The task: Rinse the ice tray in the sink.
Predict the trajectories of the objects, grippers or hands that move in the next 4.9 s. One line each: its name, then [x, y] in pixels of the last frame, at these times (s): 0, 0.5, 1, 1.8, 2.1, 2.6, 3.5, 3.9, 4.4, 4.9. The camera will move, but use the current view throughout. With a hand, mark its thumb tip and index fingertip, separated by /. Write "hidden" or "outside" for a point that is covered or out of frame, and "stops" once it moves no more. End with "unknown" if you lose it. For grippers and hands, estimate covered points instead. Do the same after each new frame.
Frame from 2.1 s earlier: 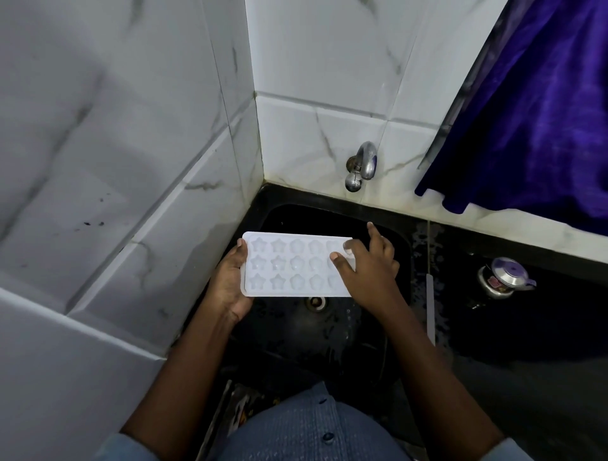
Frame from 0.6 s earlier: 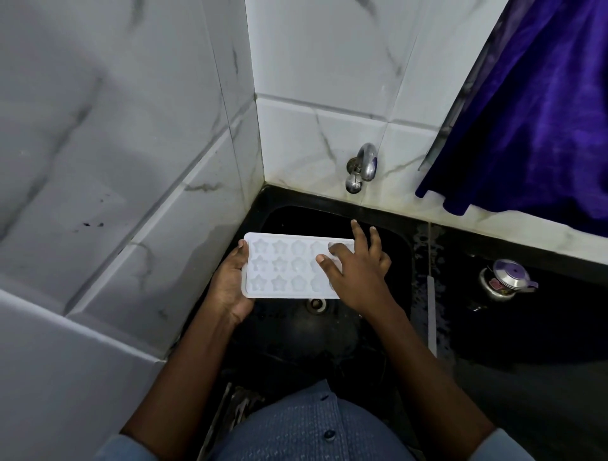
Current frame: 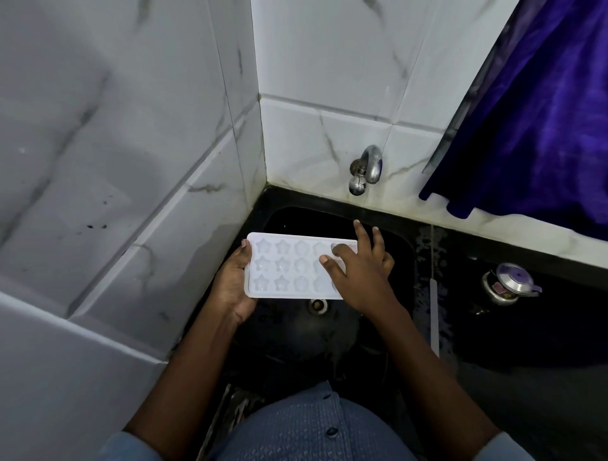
white ice tray: [306, 266] [308, 269] [310, 272] [308, 273] [309, 273] [310, 275] [305, 276] stops
left hand: [250, 238]/[275, 242] [251, 240]/[276, 244] [255, 242]/[278, 246] [252, 244]/[276, 247] [254, 244]/[277, 248] [254, 245]/[277, 250] [246, 247]/[272, 252] [247, 248]/[273, 251] [244, 247]/[269, 251] [248, 251]/[274, 255]
right hand: [326, 256]/[330, 250] [327, 259]/[331, 253] [314, 264]/[318, 255] [314, 268]/[317, 256] [315, 265]/[318, 257] [314, 268]/[317, 261] [309, 268]/[313, 258] [308, 268]/[313, 260] [291, 276]/[295, 257] [294, 272]/[297, 263]

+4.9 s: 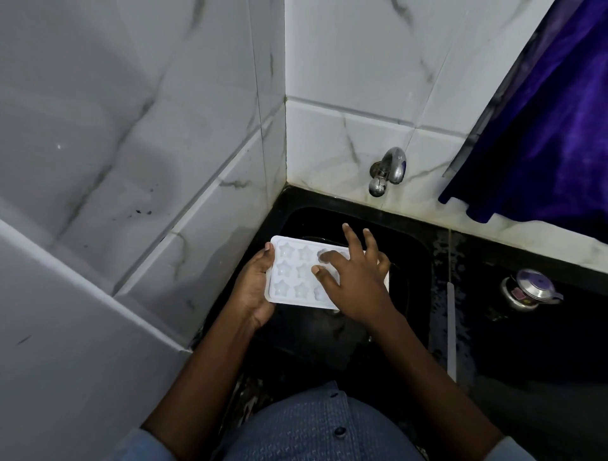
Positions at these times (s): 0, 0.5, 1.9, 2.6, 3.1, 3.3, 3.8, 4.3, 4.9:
white ice tray: [328, 275] [325, 274] [324, 269] [331, 268] [333, 268] [332, 268] [331, 266] [328, 262] [332, 264]
right hand: [318, 265]/[319, 258] [313, 269]/[318, 255] [311, 259]/[313, 250] [301, 259]/[305, 247] [305, 256]/[307, 247] [305, 256]/[307, 249] [303, 256]/[305, 248] [301, 253]/[303, 245] [286, 253]/[290, 239]

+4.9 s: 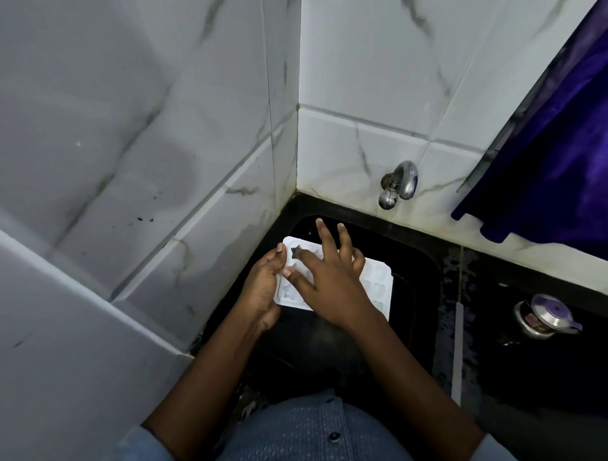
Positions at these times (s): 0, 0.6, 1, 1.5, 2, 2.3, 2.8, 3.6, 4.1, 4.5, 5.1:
right hand: [287, 266]/[294, 251] [295, 270]/[296, 256] [290, 274]/[296, 258] [285, 278]/[292, 259] [284, 283]/[287, 274] [276, 290]/[282, 273] [278, 287]/[283, 275] [276, 292]/[284, 273] [278, 285]/[284, 276] [276, 286]/[282, 276] [295, 282]/[302, 275]

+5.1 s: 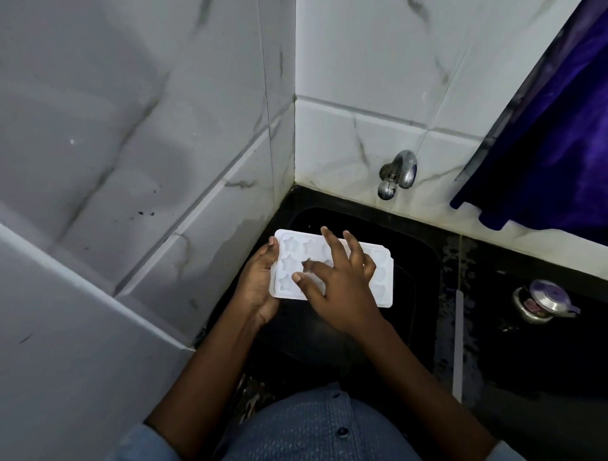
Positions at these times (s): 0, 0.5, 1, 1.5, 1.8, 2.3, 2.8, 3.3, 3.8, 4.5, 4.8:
right hand: [298, 273]/[303, 267] [300, 270]/[304, 267] [298, 272]/[302, 266] [298, 274]/[302, 265] [301, 274]/[302, 273] [317, 277]/[319, 270] [315, 278]/[316, 270] [314, 273]/[317, 265] [310, 271]/[313, 267] [316, 273]/[319, 267] [315, 276]/[319, 269]

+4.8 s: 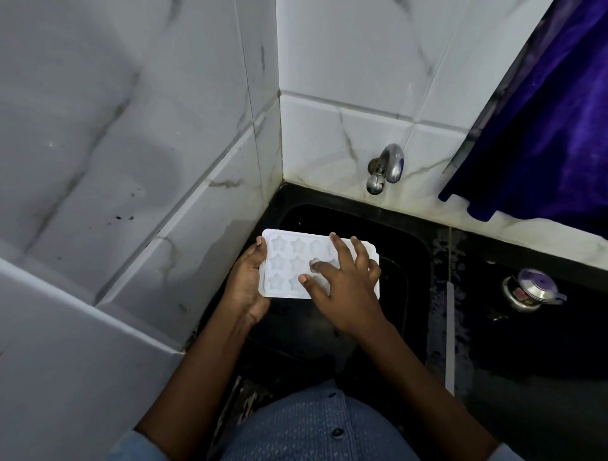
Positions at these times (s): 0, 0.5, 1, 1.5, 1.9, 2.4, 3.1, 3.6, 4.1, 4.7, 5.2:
right hand: [304, 275]/[309, 267] [310, 271]/[312, 265] [328, 272]/[330, 267] [328, 268]/[330, 266] [324, 267]/[326, 264] [337, 268]/[338, 260] [344, 270]/[346, 265] [344, 272]/[345, 269] [346, 273]/[345, 271] [340, 275]/[342, 270] [358, 271]/[364, 272]

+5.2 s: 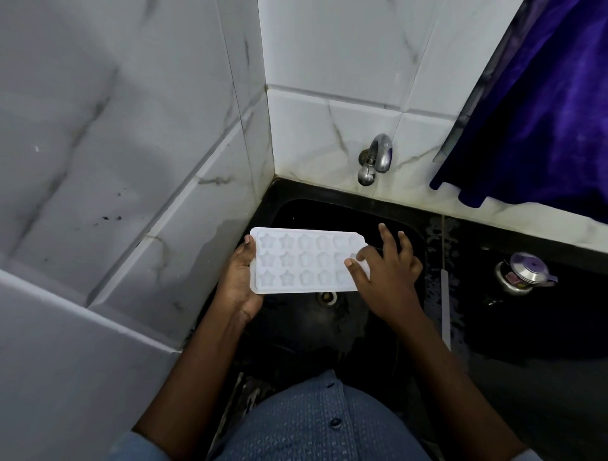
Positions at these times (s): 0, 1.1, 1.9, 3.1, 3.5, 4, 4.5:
right hand: [351, 262]/[357, 263] [350, 268]/[353, 263] [347, 268]/[350, 258] [356, 282]/[357, 272] [354, 284]/[355, 276] [352, 286]/[354, 278] [350, 287]/[355, 277]

